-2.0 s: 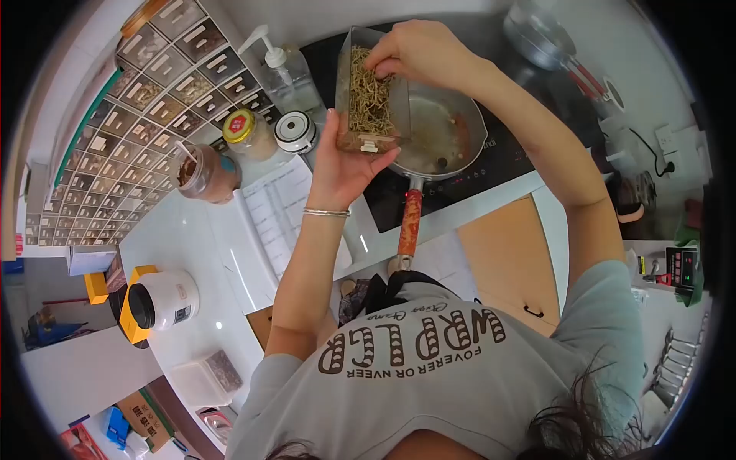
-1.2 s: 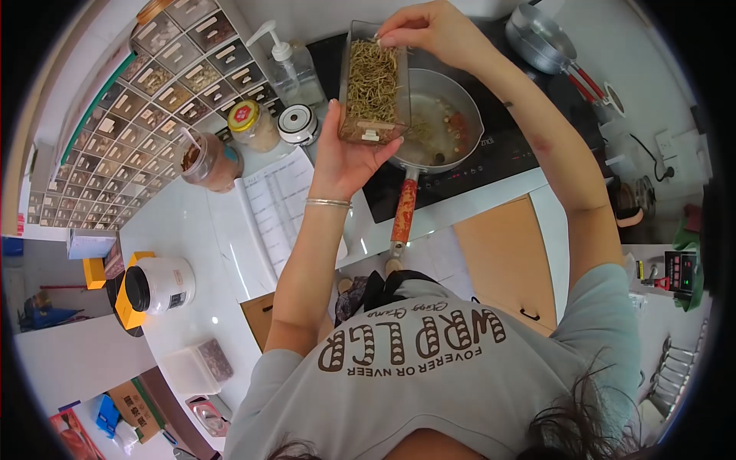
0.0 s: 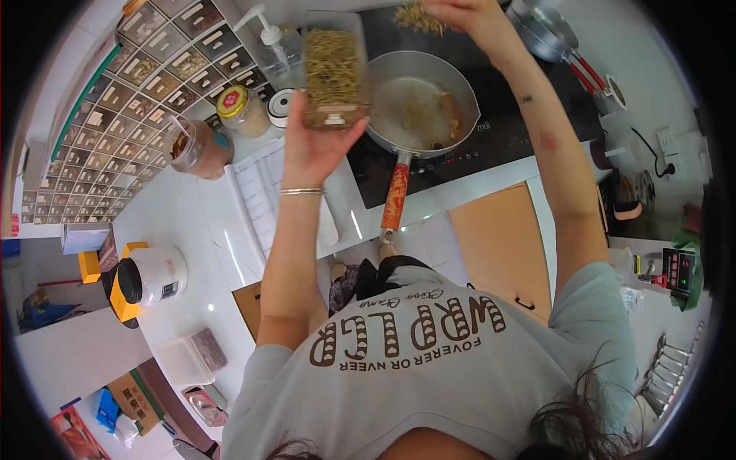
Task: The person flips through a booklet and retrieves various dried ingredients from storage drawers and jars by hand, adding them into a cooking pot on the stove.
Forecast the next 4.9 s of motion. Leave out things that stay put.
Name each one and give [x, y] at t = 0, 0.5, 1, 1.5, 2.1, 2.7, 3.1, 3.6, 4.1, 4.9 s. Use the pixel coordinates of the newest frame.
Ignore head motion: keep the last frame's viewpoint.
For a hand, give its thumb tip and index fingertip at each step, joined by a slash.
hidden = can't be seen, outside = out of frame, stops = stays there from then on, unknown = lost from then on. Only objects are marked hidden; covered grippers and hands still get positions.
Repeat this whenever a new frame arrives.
clear drawer of thin green dried herbs: [335, 71] [200, 161] [132, 222] [125, 207] [125, 185] hidden hidden hidden hidden hidden
open jar of brown powder with spoon: [199, 148] [199, 148] [199, 148] [199, 148] [199, 148] [199, 148] hidden hidden hidden [165, 182]
left hand: [294, 91]/[338, 83] [187, 192]/[215, 164] [144, 245]/[152, 218] [188, 269]/[203, 254] [193, 276]/[207, 261] [276, 287]/[271, 272] [303, 287]/[289, 264] [311, 288]/[298, 264] [309, 287]/[300, 263] [290, 283]/[291, 265]
right hand: [428, 10]/[421, 4] [414, 48]/[400, 40] [141, 231]/[139, 228] [136, 221]/[137, 218] [130, 187]/[117, 184] [273, 282]/[289, 283] [327, 238]/[326, 231] [333, 234]/[325, 225] [325, 226]/[319, 217] [174, 183]/[179, 169]

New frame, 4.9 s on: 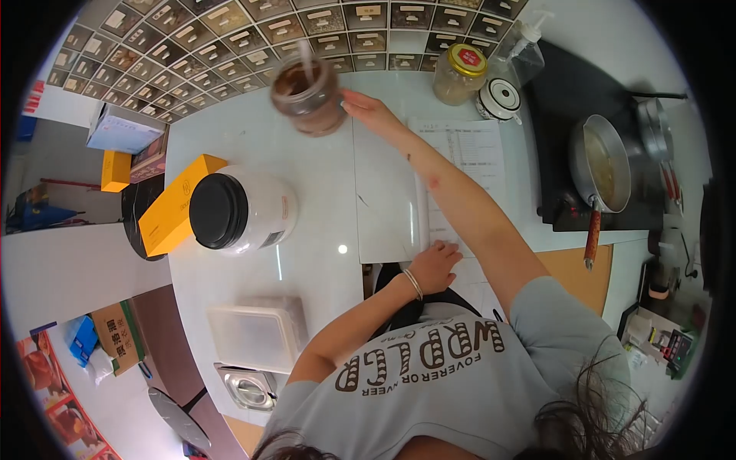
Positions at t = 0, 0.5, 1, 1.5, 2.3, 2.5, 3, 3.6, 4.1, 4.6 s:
open jar of brown powder with spoon: [308, 95] [267, 112] stops
clear drawer of dried peel strips: [403, 62] [405, 62] [403, 77] [409, 89] [541, 158] [590, 175] [630, 180] [633, 163] [631, 148] [596, 129]
pinch of dried peel strips: hidden hidden hidden hidden hidden hidden hidden [618, 162] [642, 157] [607, 174]
white printed booklet: [460, 184] [460, 184] [456, 202] [454, 203] [464, 217] stops
left hand: [451, 275]/[459, 257] [449, 274]/[460, 253] [455, 285]/[464, 270] [436, 246]/[441, 233] [452, 140]/[499, 148] [518, 147]/[554, 171] [586, 150]/[596, 173] [602, 137]/[603, 157] [603, 127]/[600, 145] [540, 107]/[548, 124]
right hand: [345, 103]/[344, 90] [408, 62]/[403, 64] [407, 75]/[408, 74] [419, 110]/[415, 107] [537, 176]/[525, 159] [565, 197]/[556, 188] [600, 201]/[590, 184] [626, 169]/[620, 155] [643, 164]/[637, 148] [624, 161]/[622, 148]

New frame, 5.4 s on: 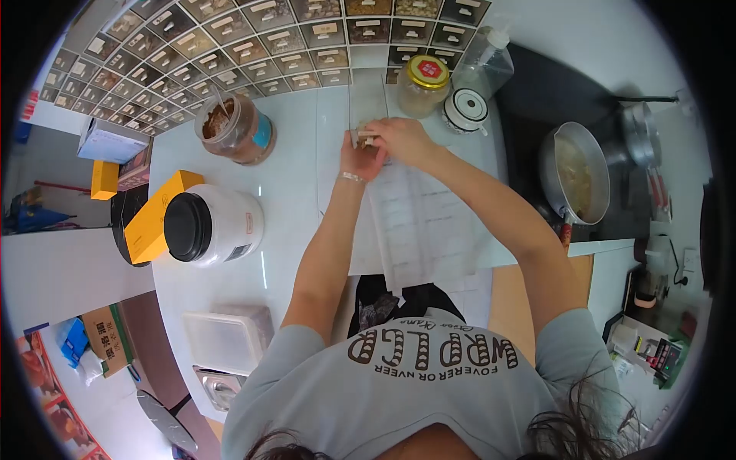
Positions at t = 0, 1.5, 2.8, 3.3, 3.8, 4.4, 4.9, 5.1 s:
clear drawer of dried peel strips: [368, 113] hidden hidden [371, 76] stops
white printed booklet: [420, 224] [415, 216] [418, 228] [418, 215] [422, 210] [423, 219] stops
left hand: [344, 128]/[372, 123] [409, 301]/[414, 279] [417, 309]/[418, 290] [417, 297]/[410, 291] [415, 293]/[414, 285] [355, 44]/[371, 42] unknown
right hand: [376, 142]/[375, 134] [426, 204]/[415, 189] [456, 236]/[450, 225] [446, 163]/[445, 147] outside outside outside outside

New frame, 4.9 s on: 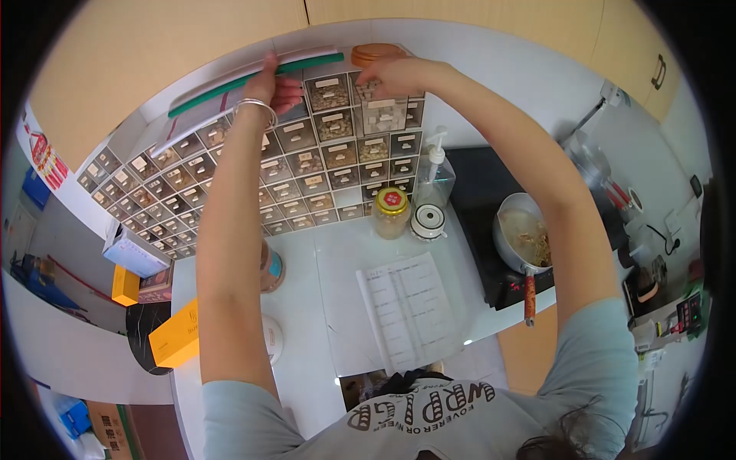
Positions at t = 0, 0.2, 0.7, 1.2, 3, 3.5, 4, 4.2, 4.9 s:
white printed booklet: [408, 310] [408, 310] [408, 310] [408, 310] [408, 310] [407, 317] [409, 320] [408, 314] [387, 324]
document folder with green spine: [255, 77] [261, 88] [259, 92] [262, 92] hidden hidden hidden hidden hidden
left hand: [273, 49]/[296, 84] [277, 61]/[299, 100] [278, 82]/[296, 99] [276, 95]/[293, 105] [368, 313]/[365, 306] [397, 363]/[396, 344] [397, 361]/[396, 342] [414, 366]/[414, 345] [330, 338]/[326, 336]
right hand: [368, 97]/[362, 82] [372, 113]/[375, 94] [368, 109]/[373, 98] [371, 90]/[369, 82] [376, 191]/[378, 176] [434, 351]/[453, 331] [432, 349]/[442, 331] [433, 350]/[442, 330] [402, 363]/[400, 346]

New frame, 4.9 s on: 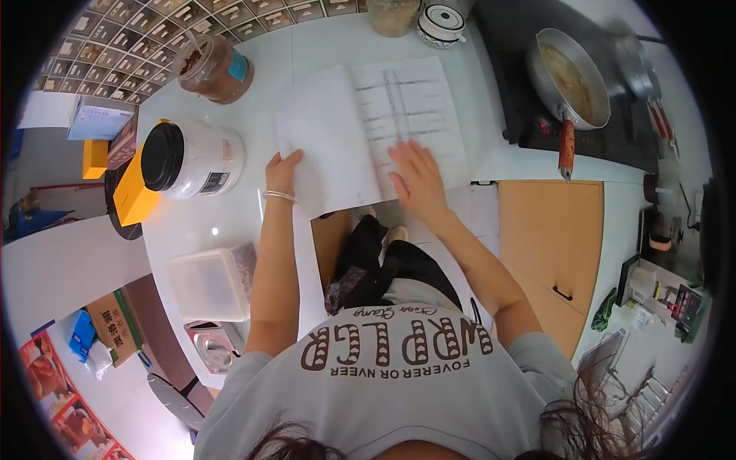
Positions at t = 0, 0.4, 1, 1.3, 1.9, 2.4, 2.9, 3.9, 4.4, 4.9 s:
open jar of brown powder with spoon: [216, 69] [216, 69] [191, 89] [213, 71] stops
white printed booklet: [374, 132] [367, 136] [404, 138] stops
clear drawer of brown root slices: hidden hidden hidden hidden [161, 80] [164, 86] [165, 91] [92, 130] [309, 42] [504, 61]
left hand: [299, 148]/[296, 148] [294, 161]/[267, 145] [227, 254]/[227, 216] [168, 322]/[168, 288] [154, 348]/[136, 309] [151, 314]/[142, 290] [155, 318]/[146, 292] [122, 281]/[141, 249] [264, 93]/[330, 65] [447, 76]/[490, 78]
right hand: [387, 185]/[386, 159] [409, 176]/[412, 148] [160, 94]/[147, 95] [184, 92]/[187, 91] [164, 90]/[171, 88] [169, 97]/[169, 101] [167, 90]/[167, 87] [115, 112]/[112, 117] [389, 44]/[361, 46] [502, 82]/[489, 58]

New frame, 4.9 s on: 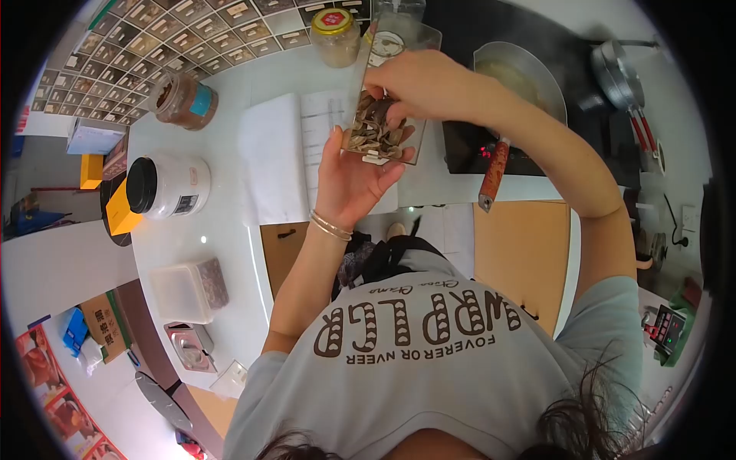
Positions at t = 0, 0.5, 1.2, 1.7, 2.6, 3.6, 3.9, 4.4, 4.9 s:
clear drawer of brown root slices: [391, 98] [392, 89] [409, 76] [377, 74] [109, 151] [129, 140] [137, 130] [145, 109] [129, 120]
pinch of brown root slices: hidden [395, 75] [426, 65] hidden hidden hidden hidden hidden hidden
left hand: [332, 124]/[386, 115] [340, 112]/[395, 103] [354, 98]/[403, 97] [320, 103]/[371, 94] [115, 273]/[132, 235] [139, 273]/[150, 248] [143, 269]/[154, 245] [151, 275]/[156, 250] [153, 276]/[157, 250]
right hand: [397, 118]/[384, 94] [408, 82]/[389, 69] [416, 51]/[418, 56] [535, 57]/[535, 52] [118, 147]/[123, 140] [137, 143]/[140, 142] [143, 130]/[144, 129] [165, 112]/[149, 123] [122, 176]/[117, 165]

